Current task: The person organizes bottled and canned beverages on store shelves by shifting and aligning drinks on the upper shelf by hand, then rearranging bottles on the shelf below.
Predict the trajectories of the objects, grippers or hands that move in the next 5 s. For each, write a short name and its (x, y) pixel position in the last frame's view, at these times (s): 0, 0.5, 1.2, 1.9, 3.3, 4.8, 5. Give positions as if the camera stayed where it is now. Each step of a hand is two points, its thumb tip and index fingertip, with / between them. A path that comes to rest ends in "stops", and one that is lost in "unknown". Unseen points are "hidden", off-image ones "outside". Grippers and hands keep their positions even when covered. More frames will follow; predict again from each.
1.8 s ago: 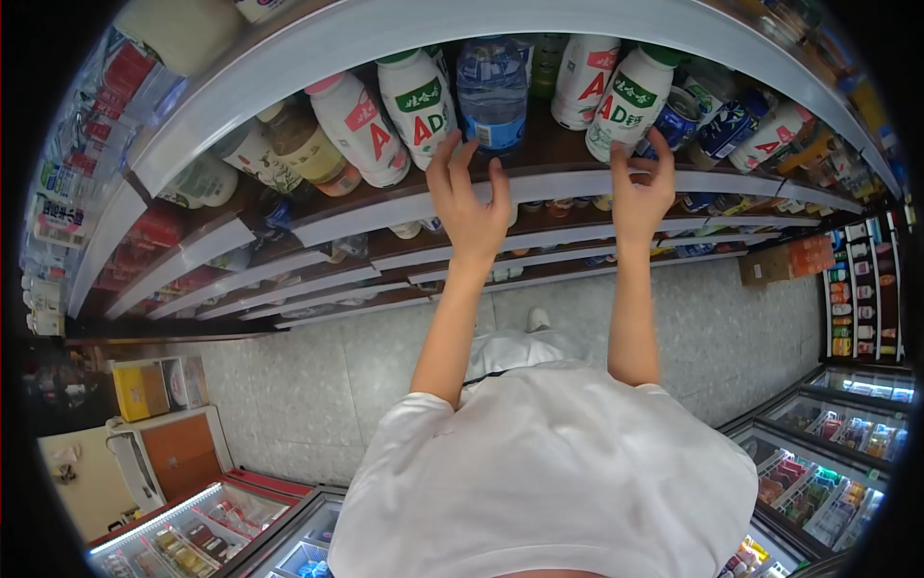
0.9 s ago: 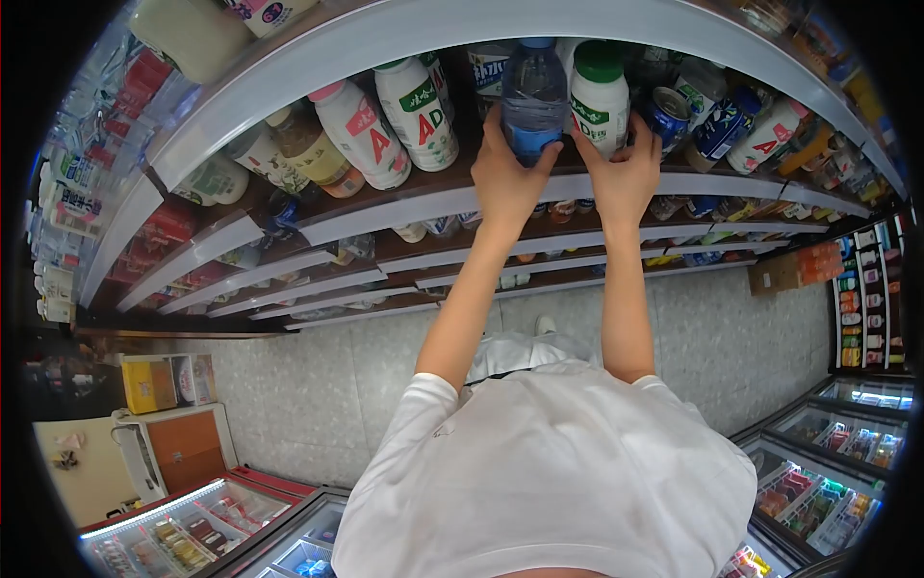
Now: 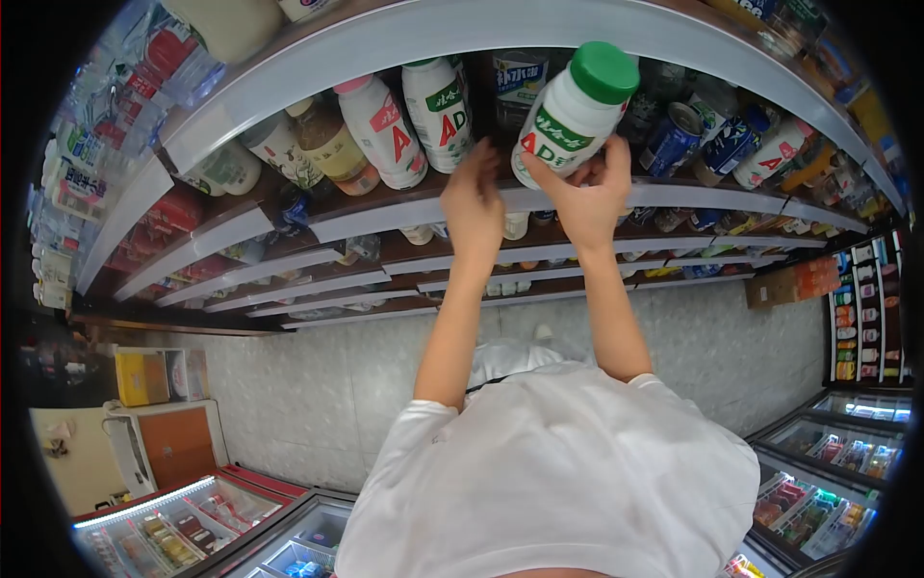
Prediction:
blue-label water bottle: (572, 98) (576, 105) (576, 105) (592, 105) (689, 128) stops
green-capped AD milk bottle: (572, 118) (504, 110) stops
blue Pepsi can: (671, 140) (671, 140) (671, 140) (675, 138) (736, 201) (567, 118) (564, 110)
left hand: (503, 171)/(495, 142) (520, 181)/(471, 142) (523, 171)/(498, 138) (604, 149)/(543, 110) (685, 171)/(639, 119) (583, 159)/(573, 127) (577, 147)/(577, 118)
right hand: (525, 162)/(579, 126) (487, 149)/(538, 117) (647, 138)/(670, 134) (652, 139)/(702, 134) (750, 212)/(754, 181) (617, 140)/(642, 123) (722, 155)/(746, 155)

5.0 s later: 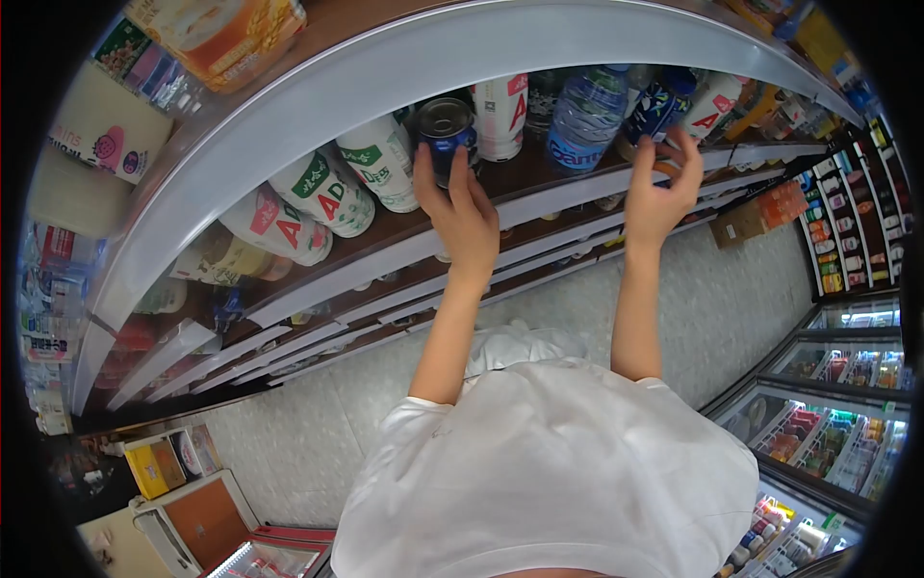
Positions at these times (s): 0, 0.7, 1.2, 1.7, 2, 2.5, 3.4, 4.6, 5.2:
blue-label water bottle: (588, 118) (589, 119) (592, 109) (599, 104) (599, 104) (598, 111) (697, 179) (699, 136) (643, 106)
dark blue drink bottle: (657, 110) (675, 143) (672, 178) (552, 148) (540, 129) stops
clear white-capped drink bottle: (622, 88) (622, 88) (622, 88) (622, 88) (622, 88) (622, 88) (622, 88) (622, 107) (614, 153)
left hand: (471, 174)/(458, 148) (574, 176)/(541, 135) (571, 181)/(542, 141) (523, 197)/(498, 159) (530, 192)/(501, 151) (534, 180)/(503, 152) (546, 180)/(533, 171) (622, 140)/(578, 102) (603, 181)/(584, 145)
right hand: (641, 138)/(671, 129) (632, 145)/(669, 141) (619, 189)/(652, 173) (514, 173)/(563, 150) (520, 170)/(569, 147) (567, 147)/(615, 124) (634, 183)/(689, 157) (662, 152)/(677, 130) (629, 129)/(661, 110)

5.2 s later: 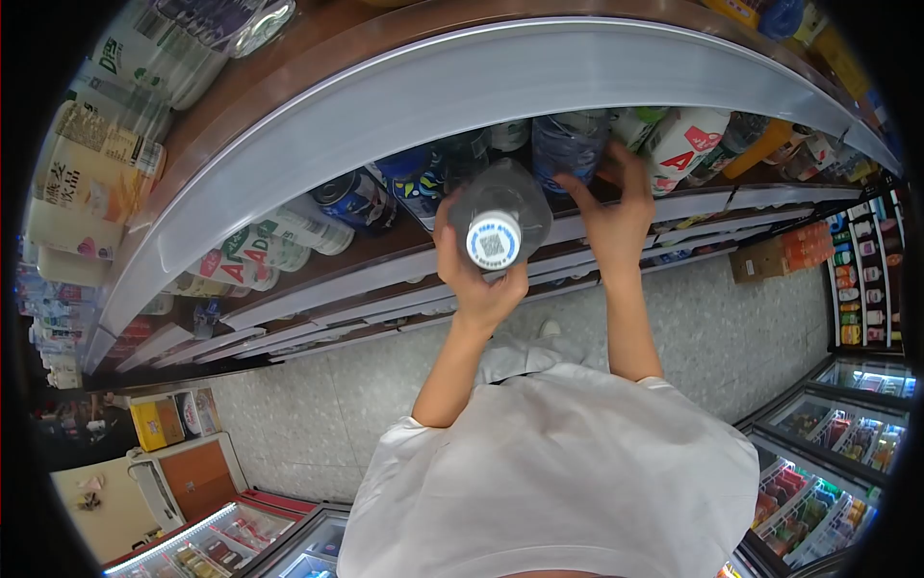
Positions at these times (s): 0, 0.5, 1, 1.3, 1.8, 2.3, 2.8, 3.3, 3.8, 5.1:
blue-label water bottle: (569, 147) (521, 130) stops
clear white-capped drink bottle: (498, 220) (513, 234) (602, 173) (604, 146) (607, 139) (633, 135) (668, 136) (632, 140) (648, 129) (662, 134)
pink-capped AD milk bottle: (686, 147) (686, 147) (682, 140) (678, 137) (680, 131) (741, 202) (739, 217) (751, 225) (747, 221) (589, 136)
left hand: (516, 238)/(444, 218) (544, 265)/(446, 241) (612, 217)/(563, 172) (627, 192)/(577, 143) (639, 171)/(581, 126) (655, 166)/(600, 111) (679, 171)/(633, 104) (650, 172)/(591, 126) (666, 166)/(611, 109) (584, 202)/(551, 176)
right hand: (558, 175)/(609, 147) (563, 189)/(558, 181) (668, 200)/(668, 193) (665, 177)/(697, 161) (650, 158)/(700, 152) (701, 216)/(755, 201) (699, 233)/(750, 211) (716, 242)/(761, 222) (708, 240)/(759, 217) (571, 177)/(624, 140)

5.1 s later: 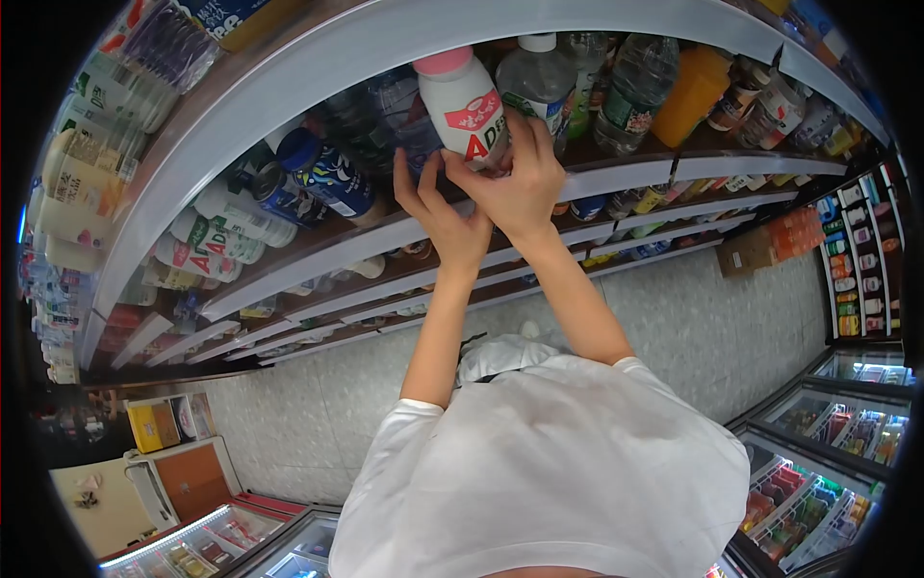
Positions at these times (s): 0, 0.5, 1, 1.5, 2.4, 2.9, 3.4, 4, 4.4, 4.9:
clear white-capped drink bottle: (539, 91) (539, 91) (539, 91) (553, 97) (596, 108) (559, 208) (501, 216) (537, 216) (527, 206) (536, 212)
green-label water bottle: (635, 95) (635, 95) (635, 95) (642, 90) (690, 189) (678, 184) (566, 126) (573, 102) (548, 72) (546, 62)
left hand: (487, 178)/(437, 154) (488, 174)/(430, 148) (482, 170)/(440, 152) (579, 146)/(544, 96) (616, 137)/(589, 86) (589, 213)/(524, 168) (545, 234)/(460, 205) (572, 238)/(503, 196) (566, 226)/(496, 189) (572, 234)/(508, 195)
right hand: (455, 152)/(503, 107) (457, 150)/(505, 108) (546, 157)/(568, 133) (605, 122)/(650, 104) (626, 163)/(654, 151) (598, 185)/(622, 159) (512, 156)/(556, 114) (507, 134)/(578, 89) (506, 114)/(581, 54) (574, 100)/(621, 78)

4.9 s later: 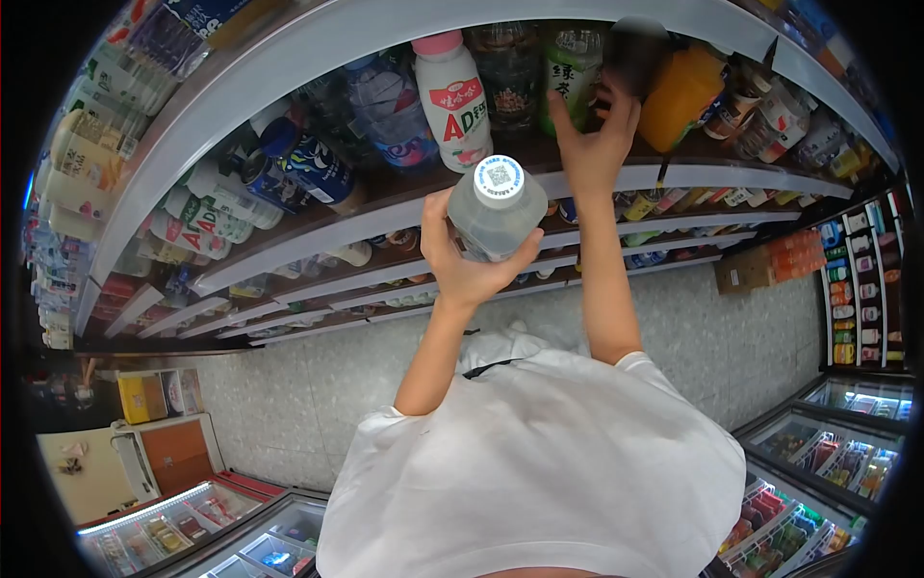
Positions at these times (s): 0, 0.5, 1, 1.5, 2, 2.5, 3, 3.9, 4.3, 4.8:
clear white-capped drink bottle: (497, 207) (536, 133) (574, 81) (560, 83) (564, 94) stops
green tea bottle: (572, 78) (595, 77) (644, 94) (639, 91) (630, 91) (625, 90) (750, 166) (791, 162) (783, 168) (777, 152)
orange-capped brown tea bottle: hidden hidden hidden hidden hidden hidden hidden (590, 59) (622, 106) (619, 199)
left hand: (536, 232)/(469, 188) (576, 176)/(500, 110) (609, 119)/(547, 61) (594, 136)/(555, 85) (597, 137)/(556, 89) (582, 137)/(559, 92) (581, 133)/(544, 101) (647, 51)/(628, 29) (677, 96)/(655, 65) (656, 174)/(605, 128)
right hand: (552, 97)/(603, 75) (561, 116)/(603, 90) (605, 129)/(643, 105) (601, 130)/(644, 114) (602, 136)/(642, 121) (600, 133)/(640, 122) (686, 169)/(722, 145) (708, 174)/(722, 139) (713, 181)/(713, 168) (717, 166)/(723, 159)

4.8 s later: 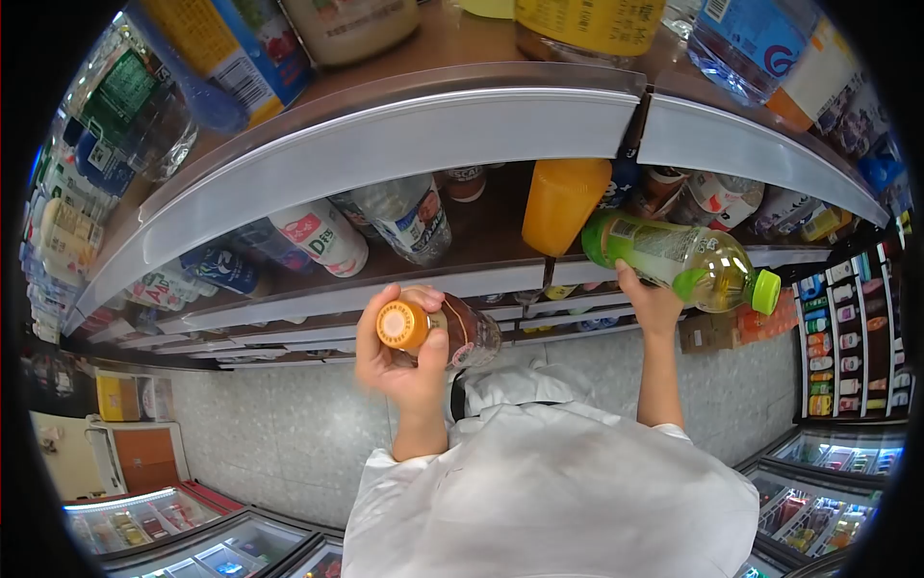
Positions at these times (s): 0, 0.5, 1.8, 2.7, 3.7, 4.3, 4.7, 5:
green tea bottle: (676, 260) (617, 236) (599, 209) (601, 208) (604, 202) stops
orange-capped brown tea bottle: (442, 329) (417, 336) (524, 213) (549, 202) stops
orange juice bottle: (563, 204) (495, 194) hidden hidden (490, 191) stops
left hand: (441, 326)/(386, 281) (415, 322)/(378, 279) (562, 208)/(527, 164) (570, 195)/(540, 153) (568, 241)/(487, 180) (562, 241)/(465, 172) (557, 236)/(466, 178) (557, 237)/(469, 183)
right hand: (616, 264)/(626, 254) (554, 241)/(571, 223) (567, 226)/(615, 204) (569, 228)/(615, 202) stops

